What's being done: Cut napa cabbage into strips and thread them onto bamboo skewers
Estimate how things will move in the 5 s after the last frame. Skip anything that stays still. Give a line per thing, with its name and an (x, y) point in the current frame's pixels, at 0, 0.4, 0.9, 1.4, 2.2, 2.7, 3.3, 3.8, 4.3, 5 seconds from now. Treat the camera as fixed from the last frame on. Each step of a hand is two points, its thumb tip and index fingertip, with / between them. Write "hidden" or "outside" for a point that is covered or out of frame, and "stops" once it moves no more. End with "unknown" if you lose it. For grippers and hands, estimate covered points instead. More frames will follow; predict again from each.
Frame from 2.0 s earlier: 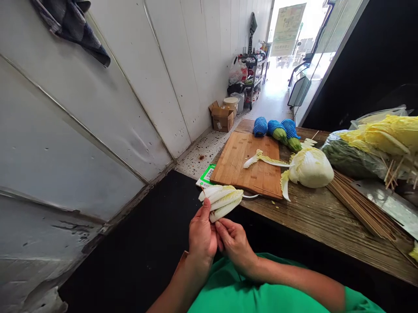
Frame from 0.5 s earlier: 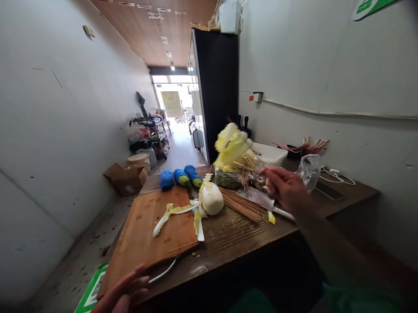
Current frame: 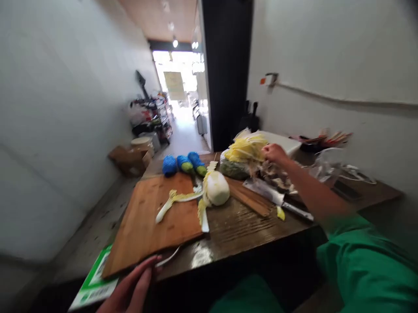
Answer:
skewer with one cabbage strip: (203, 217) (203, 217) (203, 215) (198, 212) (237, 196) (202, 204) (203, 208) (201, 214) (253, 183) (258, 183)
narrow cabbage strip: (187, 197) (187, 197) (187, 197) (187, 197) (194, 194) (153, 218) (150, 203) (149, 217) (165, 197) (175, 181)

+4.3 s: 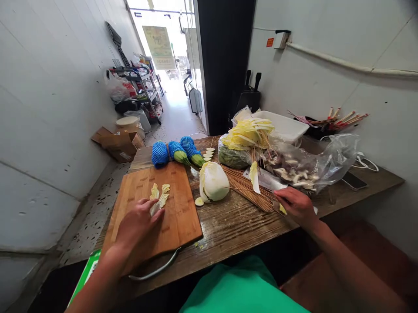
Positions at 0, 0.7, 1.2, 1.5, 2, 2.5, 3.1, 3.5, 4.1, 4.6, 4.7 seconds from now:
napa cabbage head: (214, 181) (214, 181) (214, 181) (214, 181) (218, 180) (163, 214) (165, 225) (166, 223) (170, 222) stops
steel cleaver: (271, 183) (271, 183) (271, 183) (270, 180) (281, 181) (295, 183) (183, 199) (184, 202) stops
wide flat cabbage leaf: hidden hidden hidden hidden hidden (152, 260) (146, 274) (145, 273) (144, 275) stops
right hand: (278, 198)/(273, 194) (280, 184)/(278, 184) (289, 197)/(287, 193) (293, 200)/(283, 186) unknown

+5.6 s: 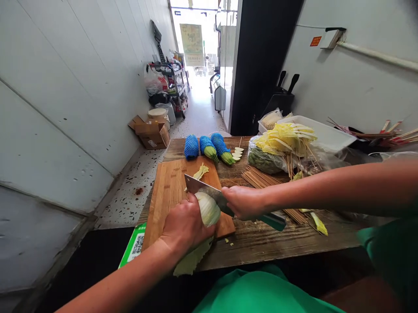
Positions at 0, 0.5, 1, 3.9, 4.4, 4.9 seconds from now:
napa cabbage head: (206, 211) (205, 209) (206, 210) (188, 245) (189, 243) (189, 240)
steel cleaver: (210, 192) (200, 191) hidden hidden hidden (242, 184)
cabbage stem end: hidden (212, 191) (212, 191) hidden (136, 200) hidden
wide flat cabbage leaf: (193, 257) (195, 255) (201, 255) hidden hidden hidden
left hand: (211, 220)/(196, 205) (211, 223)/(195, 207) (214, 223)/(194, 202) (195, 229)/(192, 214) unknown
right hand: (234, 213)/(228, 206) (224, 218)/(216, 205) unknown

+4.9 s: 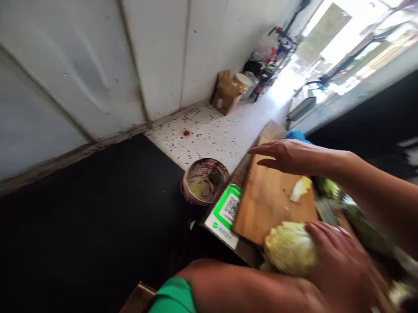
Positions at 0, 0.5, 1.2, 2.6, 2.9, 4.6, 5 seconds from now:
napa cabbage head: (336, 263) (371, 274) (364, 230) (415, 288) outside outside outside
right hand: (258, 162)/(247, 153) outside/(362, 230) (400, 244)/(366, 238) unknown

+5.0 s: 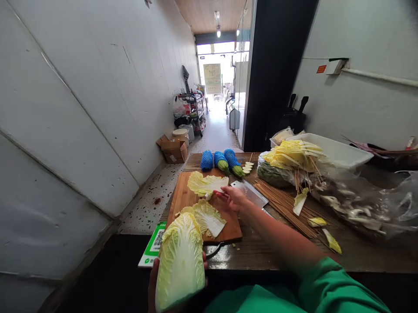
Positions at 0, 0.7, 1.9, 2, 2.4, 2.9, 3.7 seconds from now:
napa cabbage head: (181, 263) (186, 242) (203, 217) (204, 219) (181, 232) (176, 235) (223, 205)
ruffled cabbage leaf: (207, 183) (211, 195) stops
pale yellow cabbage leaf: hidden hidden (214, 194) (218, 190) (224, 180) (212, 192) (208, 184)
left hand: (161, 259)/(192, 245) (174, 244)/(196, 230) (198, 211)/(201, 201) (199, 214)/(203, 207) (168, 226)/(186, 211) (158, 233)/(180, 215) (194, 199)/(195, 193)
right hand: (219, 187)/(224, 188) (209, 261)/(206, 224) (230, 204)/(223, 192) (234, 192)/(229, 188) (234, 184)/(234, 183) (225, 201)/(219, 195) (233, 211)/(224, 203)

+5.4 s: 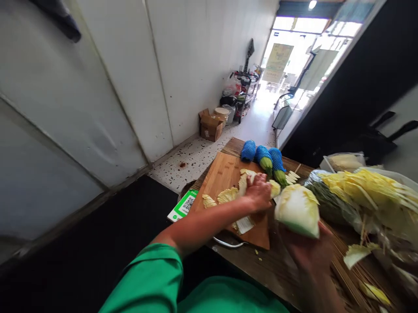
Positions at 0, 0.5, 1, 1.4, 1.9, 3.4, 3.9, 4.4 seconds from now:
napa cabbage head: (298, 210) (306, 212) (284, 194) (264, 189) (270, 192) hidden (283, 187) (267, 169)
pale yellow cabbage leaf: (263, 184) (142, 153) hidden hidden hidden hidden hidden hidden
cupped cabbage leaf: hidden hidden hidden hidden hidden (349, 197) (339, 269) (339, 269)
left hand: (271, 203)/(271, 191) (152, 162)/(142, 159) (191, 158)/(190, 154) (265, 200)/(256, 174) (272, 203)/(260, 174) unknown
right hand: (317, 221)/(305, 206) (283, 212)/(292, 200) (298, 207)/(289, 196) (271, 199)/(264, 191) (279, 197)/(272, 189) (319, 189)/(299, 182) (299, 196)/(286, 178) unknown

